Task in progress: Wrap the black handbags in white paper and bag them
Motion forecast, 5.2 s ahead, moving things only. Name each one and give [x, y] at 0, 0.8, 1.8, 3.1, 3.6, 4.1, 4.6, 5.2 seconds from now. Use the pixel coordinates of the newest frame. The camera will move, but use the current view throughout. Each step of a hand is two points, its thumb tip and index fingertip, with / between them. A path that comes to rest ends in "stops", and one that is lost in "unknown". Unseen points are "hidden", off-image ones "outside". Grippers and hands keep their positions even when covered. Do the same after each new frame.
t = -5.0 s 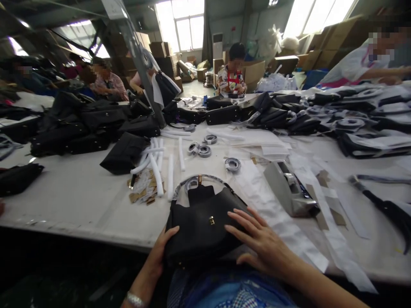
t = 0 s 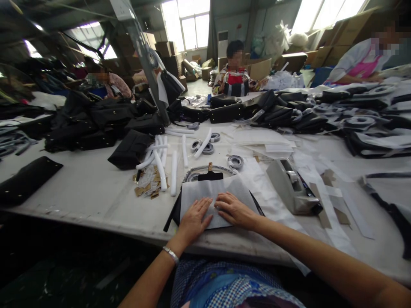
white wrapping paper sheet: [215, 198] [214, 196] [208, 178] [212, 193] [217, 202] [214, 206] stops
left hand: [211, 216]/[213, 200] [212, 216]/[215, 204] [201, 194]/[204, 188] [211, 219]/[216, 202] [212, 220]/[215, 202] [211, 223]/[213, 206] [210, 225]/[220, 217] [205, 222]/[218, 217]
right hand: [220, 213]/[213, 208] [223, 210]/[215, 206] [228, 194]/[222, 185] [220, 197]/[223, 191] [211, 171]/[208, 169] [219, 208]/[212, 204] [217, 212]/[211, 205] [215, 211]/[214, 209]

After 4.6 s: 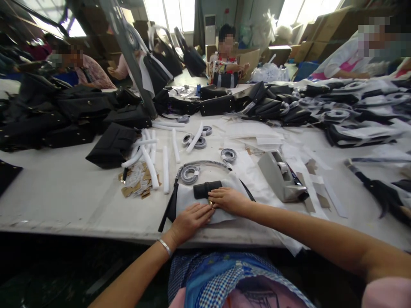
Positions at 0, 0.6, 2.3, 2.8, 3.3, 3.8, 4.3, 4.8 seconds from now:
white rectangular foam pad: hidden hidden hidden [223, 128] [214, 149] [217, 188] [205, 194] [213, 205]
right hand: [213, 207]/[207, 200] [212, 206]/[210, 205] [219, 129]/[221, 124] [214, 129]/[214, 128] [223, 113]/[217, 111] [233, 189]/[221, 184] [220, 199]/[208, 189] [219, 214]/[209, 201]

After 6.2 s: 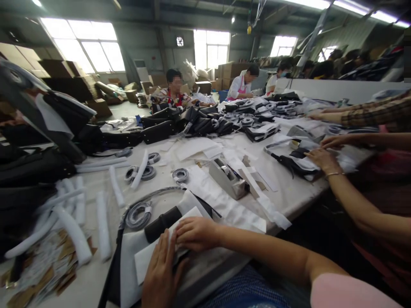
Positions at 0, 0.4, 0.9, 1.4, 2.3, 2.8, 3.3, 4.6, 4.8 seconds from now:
black handbag with gold clasp: [166, 244] [166, 244] [166, 244] [166, 244] [166, 244] [167, 238] [167, 241] [170, 236] [170, 236]
white wrapping paper sheet: [164, 248] [164, 248] [164, 248] [164, 248] [164, 248] [166, 242] [168, 244] [171, 237] [171, 237]
white rectangular foam pad: [167, 245] [170, 241] [170, 243] [173, 239] stops
white foam tube: [141, 169] [141, 169] [141, 169] [141, 169] [139, 159] [214, 270] [188, 257] [198, 241] [201, 236]
left hand: [185, 258]/[175, 236] [173, 255]/[177, 236] [173, 256]/[177, 235] [172, 256]/[177, 235] [172, 250]/[177, 234] [171, 256]/[177, 231] [188, 266]/[176, 230] [181, 258]/[178, 232] [180, 257]/[178, 232]
right hand: [180, 252]/[175, 249] [213, 196]/[209, 196] [225, 213]/[221, 209] [199, 254]/[203, 267] [130, 173]/[134, 172] [233, 215]/[224, 214] [210, 232]/[202, 230] [214, 231]/[204, 229] [217, 226]/[210, 223]

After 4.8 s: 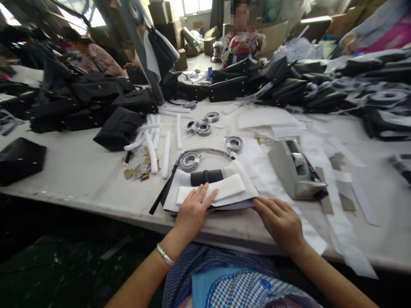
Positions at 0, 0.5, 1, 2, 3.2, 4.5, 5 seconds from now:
black handbag with gold clasp: [208, 188] [206, 188] [205, 191] [199, 190] [202, 196] [205, 196] [198, 193]
white wrapping paper sheet: [209, 190] [207, 190] [205, 193] [199, 192] [201, 199] [202, 198] [195, 195]
white rectangular foam pad: [212, 191] [210, 191] [208, 193] [200, 190] [200, 202] [199, 201] [196, 194]
coiled strap in plastic wrap: [234, 144] [234, 144] [234, 144] [234, 144] [196, 137] [366, 134] [366, 134]
long white paper strip: hidden hidden [281, 203] [281, 203] [281, 203] [281, 203] [273, 195]
left hand: [211, 208]/[216, 190] [213, 207]/[217, 191] [212, 204]/[222, 192] [205, 203]/[214, 191] [207, 211]/[209, 208] [203, 211]/[216, 204] [207, 207]/[212, 196]
right hand: [257, 208]/[250, 201] [252, 209]/[245, 203] [237, 201]/[227, 194] [237, 206]/[235, 192] [200, 145]/[197, 141] [313, 139]/[307, 135] [264, 199]/[260, 194]

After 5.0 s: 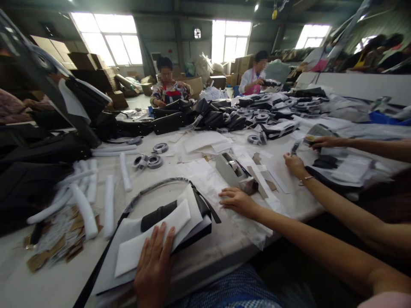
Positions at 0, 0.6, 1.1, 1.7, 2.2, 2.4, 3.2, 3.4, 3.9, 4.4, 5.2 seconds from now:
black handbag with gold clasp: [157, 235] [154, 233] [151, 233] [154, 229] [156, 229] [158, 232] [155, 243] [153, 243] [155, 242] [154, 241] [154, 234]
white wrapping paper sheet: [154, 240] [142, 240] [140, 240] [144, 236] [156, 233] [158, 235] [157, 245] [155, 246] [157, 244] [156, 242] [153, 237]
white rectangular foam pad: [154, 238] [135, 242] [133, 243] [139, 239] [155, 232] [159, 233] [160, 245] [158, 245] [159, 244] [157, 243] [154, 239]
long white paper strip: [228, 201] [224, 204] [213, 198] [203, 254] [198, 257] [196, 258] [190, 200] [188, 200] [179, 194] [170, 189] [181, 211]
left hand: [172, 247]/[173, 230] [160, 243]/[151, 226] [159, 242]/[146, 226] [162, 243]/[153, 225] [168, 244]/[171, 225] [169, 245]/[177, 225] [175, 254]/[178, 235] [174, 253]/[178, 234] [173, 254]/[179, 234] [169, 256]/[178, 233] [170, 245]/[174, 224]
right hand: [224, 208]/[219, 205] [216, 198]/[214, 197] [210, 191]/[206, 192] [184, 226]/[183, 218] unknown

